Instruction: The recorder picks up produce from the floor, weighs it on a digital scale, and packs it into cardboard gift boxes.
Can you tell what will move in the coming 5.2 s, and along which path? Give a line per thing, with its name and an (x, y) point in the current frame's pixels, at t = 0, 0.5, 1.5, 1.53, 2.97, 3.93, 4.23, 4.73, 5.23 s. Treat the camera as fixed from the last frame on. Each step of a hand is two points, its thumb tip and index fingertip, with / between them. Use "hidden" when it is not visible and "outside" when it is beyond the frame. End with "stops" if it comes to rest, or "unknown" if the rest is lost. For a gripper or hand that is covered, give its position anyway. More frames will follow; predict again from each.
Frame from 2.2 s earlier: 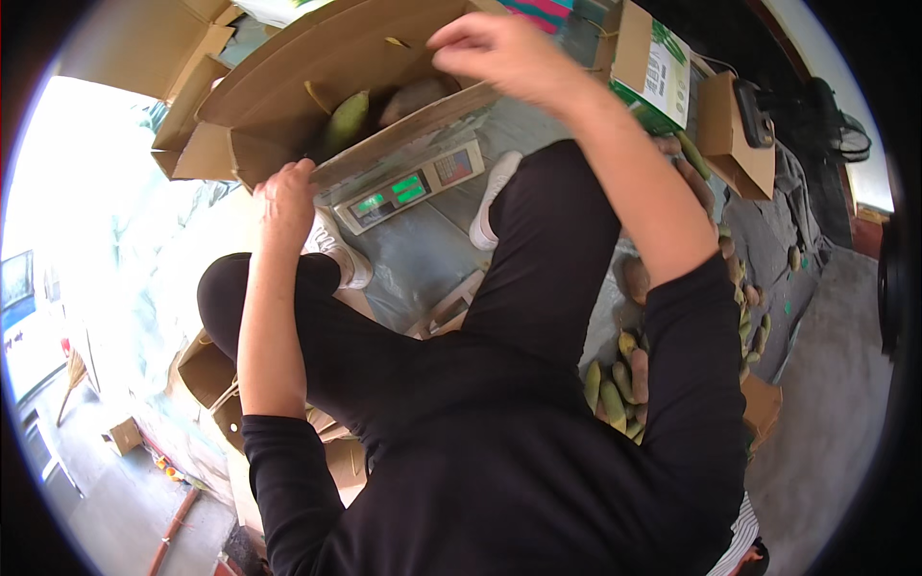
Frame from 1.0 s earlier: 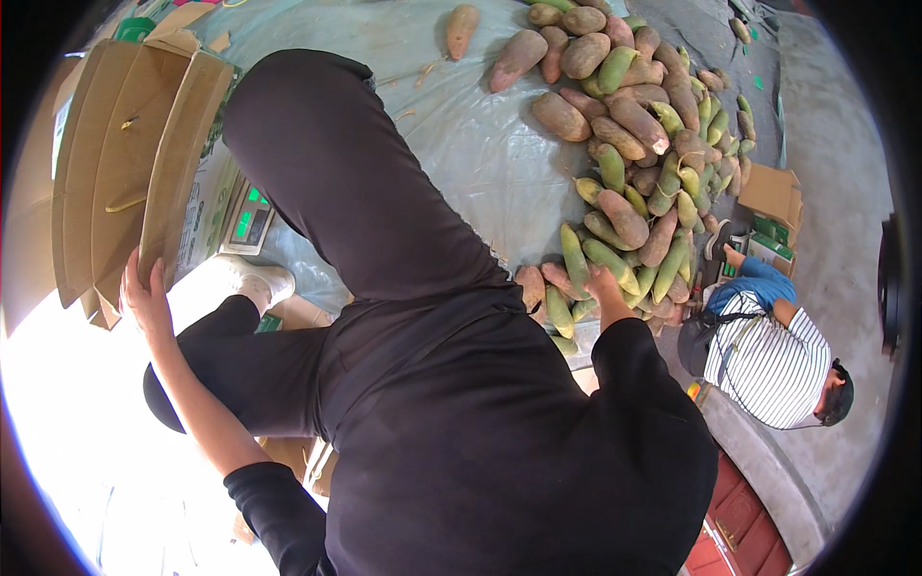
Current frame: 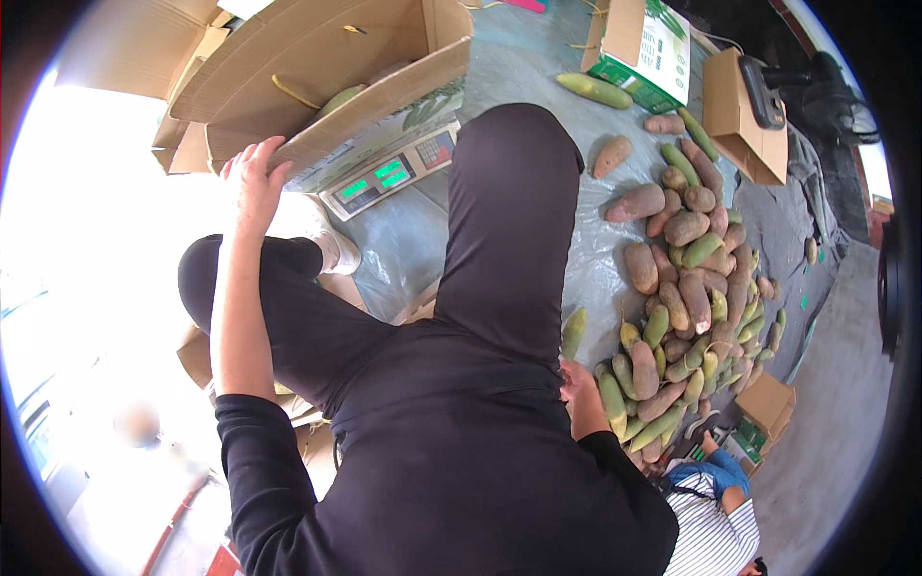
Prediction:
open cardboard gift box with yellow handles: (331, 86) (319, 77) (320, 95) (326, 91) (324, 100) (321, 88) (327, 78) (312, 89) (309, 86)
long green radish: (572, 338) (588, 92) hidden hidden hidden hidden hidden hidden hidden
plump pinkish-brown radish: hidden hidden hidden hidden hidden hidden (621, 222) (323, 59) (319, 129)
left hand: (280, 165)/(276, 139) (280, 169)/(276, 148) (274, 164)/(273, 144) (276, 162)/(274, 142) (269, 161)/(266, 143) (278, 170)/(280, 149) (279, 171)/(282, 151) (280, 171)/(280, 158) (275, 176)/(278, 163)
right hand: (559, 356)/(564, 358) (602, 161)/(608, 122) (597, 183)/(599, 167) (603, 207)/(605, 193) (525, 375)/(528, 365) (556, 369)/(563, 356) (629, 251)/(653, 227) (337, 51)/(359, 6) (349, 65)/(349, 48)

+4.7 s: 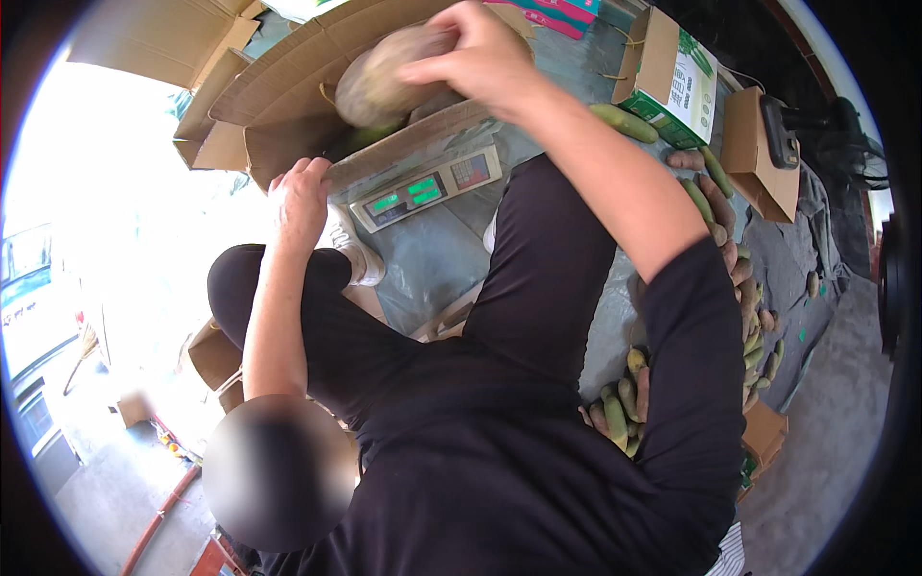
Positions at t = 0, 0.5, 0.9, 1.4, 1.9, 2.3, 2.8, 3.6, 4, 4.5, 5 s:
open cardboard gift box with yellow handles: (367, 101) (364, 96) (378, 95) (397, 89) (391, 93) (394, 101) (384, 94) (379, 97) (369, 104) (379, 111) (385, 106)
plump pinkish-brown radish: (392, 75) (378, 137) stops
long purplish radish: (662, 239) (662, 239) (662, 239) (662, 239) (661, 231) (654, 235) (606, 186) (423, 63) (428, 99) stops
left hand: (327, 181)/(328, 168) (321, 186)/(325, 172) (329, 180)/(326, 161) (328, 184)/(321, 158) (339, 183)/(330, 155) (354, 180)/(338, 155) (351, 184)/(338, 162) (351, 183)/(340, 163) (346, 182)/(335, 163) (342, 175)/(333, 157) (337, 173)/(331, 152)
right hand: (410, 71)/(433, 24) (423, 89)/(421, 68) (650, 197)/(652, 194) (632, 246)/(643, 250) (635, 240)/(643, 253) (641, 242)/(640, 249) (639, 232)/(631, 232) (455, 76)/(454, 45) (455, 63)/(454, 37) (534, 44)/(534, 30) (538, 46)/(538, 31)

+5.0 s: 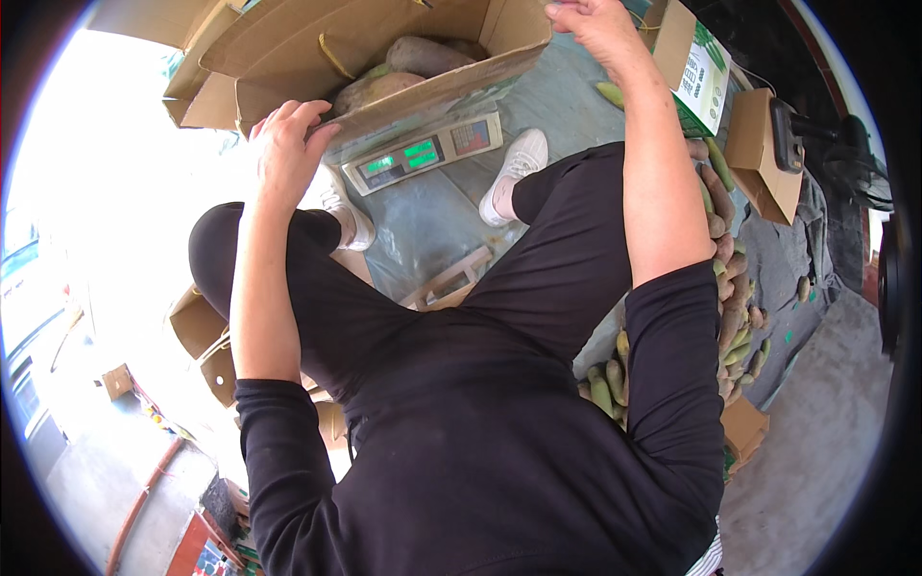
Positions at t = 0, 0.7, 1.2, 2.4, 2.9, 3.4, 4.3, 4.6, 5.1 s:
open cardboard gift box with yellow handles: (382, 60) (378, 60) (378, 61) (381, 63) (383, 62) (385, 63) (360, 61) (270, 102) (195, 219)
left hand: (326, 129)/(322, 107) (304, 117)/(297, 98) (250, 103)/(225, 92) (251, 109)/(236, 138) (246, 111)/(235, 137) (254, 106)/(240, 140) (259, 124)/(253, 144) (198, 177)/(191, 184) (163, 291)/(162, 297)
right hand: (550, 11)/outside (543, 17)/(544, 1) (541, 11)/outside (537, 13)/(539, 0) (538, 14)/(538, 1) (538, 3)/outside outside/(531, 4) (388, 20)/(419, 17) (249, 175)/(260, 167)

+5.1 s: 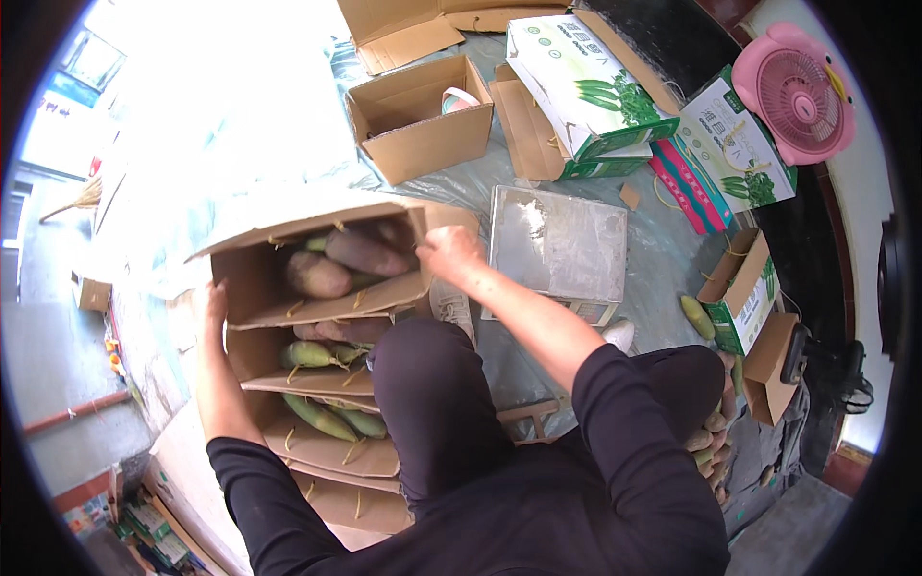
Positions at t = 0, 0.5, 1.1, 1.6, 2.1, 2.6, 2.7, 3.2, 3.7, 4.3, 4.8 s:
open cardboard gift box with yellow handles: (324, 262) (304, 268) (315, 259) stops
green and white cardboard gift box: (583, 84) (583, 84) (583, 84) (583, 84) (583, 84) (583, 84) (581, 78) (579, 100) (625, 168) (588, 236) (587, 233)
left hand: (210, 287)/(204, 291) (224, 310)/(206, 304) (275, 305)/(264, 294) (476, 294)/(479, 265) (509, 294)/(506, 266) (516, 290)/(513, 264) (518, 291)/(514, 264) (522, 295)/(520, 270) (516, 303)/(509, 282) (511, 298)/(509, 272) (517, 290)/(540, 246)
right hand: (406, 255)/(418, 254) (474, 282)/(478, 278) (635, 322)/(632, 313) (676, 324)/(676, 320) (661, 253)/(661, 252) (654, 111)/(662, 116) (653, 105)/(660, 110) (620, 140)/(608, 140) (641, 235)/(632, 222) (648, 299)/(638, 288) (652, 294)/(646, 291)

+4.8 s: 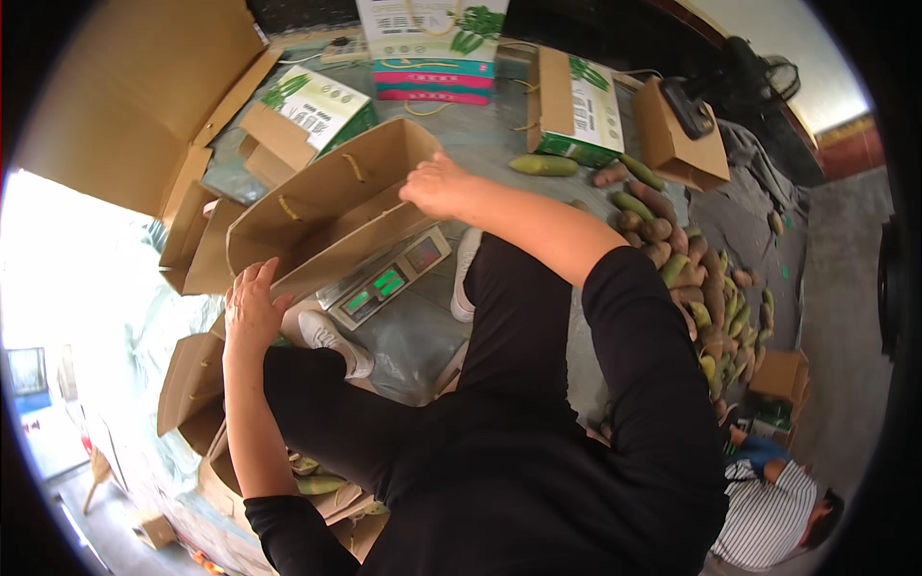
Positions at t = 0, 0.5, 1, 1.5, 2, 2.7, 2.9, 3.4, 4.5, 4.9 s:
green and white cardboard gift box: (339, 209) (336, 211) (338, 211) (329, 222) (330, 231) (336, 239) (339, 235) (343, 225) (320, 243) (333, 238)
small tapered brown radish: (574, 216) (574, 216) (574, 216) (574, 216) (574, 216) (574, 222) (564, 226) (516, 138) (343, 232) (343, 232)
left hand: (286, 301)/(275, 263) (300, 286)/(294, 274) (302, 282)/(297, 268) (306, 290)/(301, 276) (315, 285)/(315, 275) stops
right hand: (419, 201)/(417, 203) (528, 235)/(522, 225) (521, 324)/(518, 317) (537, 306)/(540, 299) (569, 251)/(585, 244) (568, 226)/(594, 217) (562, 233)/(588, 222) (523, 159)/(535, 122) (334, 199)/(319, 186) (536, 162)/(534, 155)

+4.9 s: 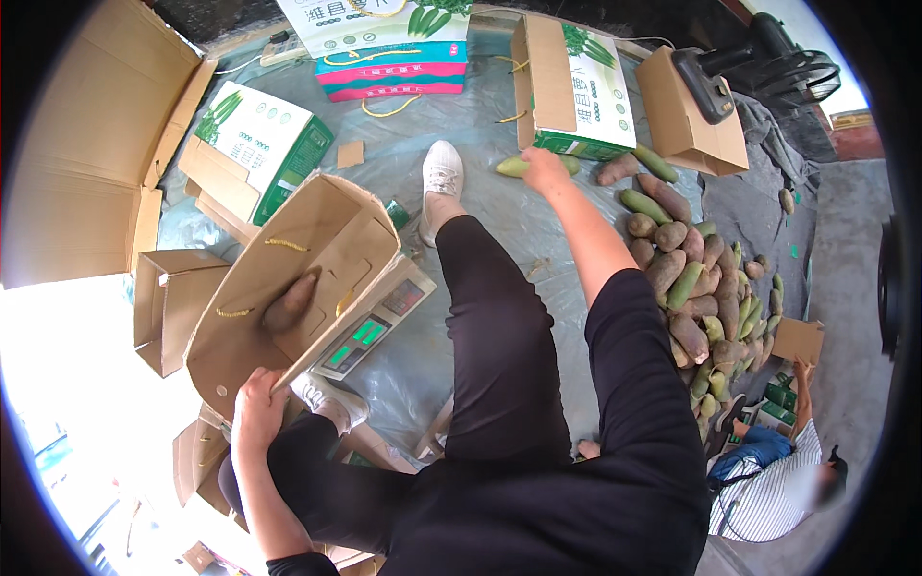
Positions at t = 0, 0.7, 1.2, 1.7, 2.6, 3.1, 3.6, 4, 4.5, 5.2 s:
green and white cardboard gift box: (295, 295) (301, 301) (305, 298) (292, 295) (282, 308) (303, 299) (291, 297) (282, 297) (285, 296) (298, 310)
thick green radish: (536, 167) (534, 181) (537, 197) (518, 151) (318, 313) hidden hidden hidden hidden (350, 298)
short green radish: (657, 373) (657, 373) (657, 373) (657, 373) (657, 373) (657, 373) (657, 373) (657, 373) (651, 359) (638, 335)
left hand: (284, 393)/(284, 378) (283, 397)/(283, 381) (287, 395)/(286, 379) (287, 398)/(282, 366) (283, 397)/(285, 369) (276, 393)/(279, 366) (272, 387)/(272, 363) (265, 386)/(265, 363) (270, 387)/(268, 363) (290, 395)/(294, 371)
right hand: (525, 168)/(522, 158) (543, 190)/(535, 171) (546, 215)/(544, 189) (514, 167)/(526, 123) (336, 301)/(320, 280) (398, 221)/(391, 190) (568, 332)/(569, 326) (641, 356)/(644, 342) (644, 368)/(644, 360) (662, 348)/(674, 325)

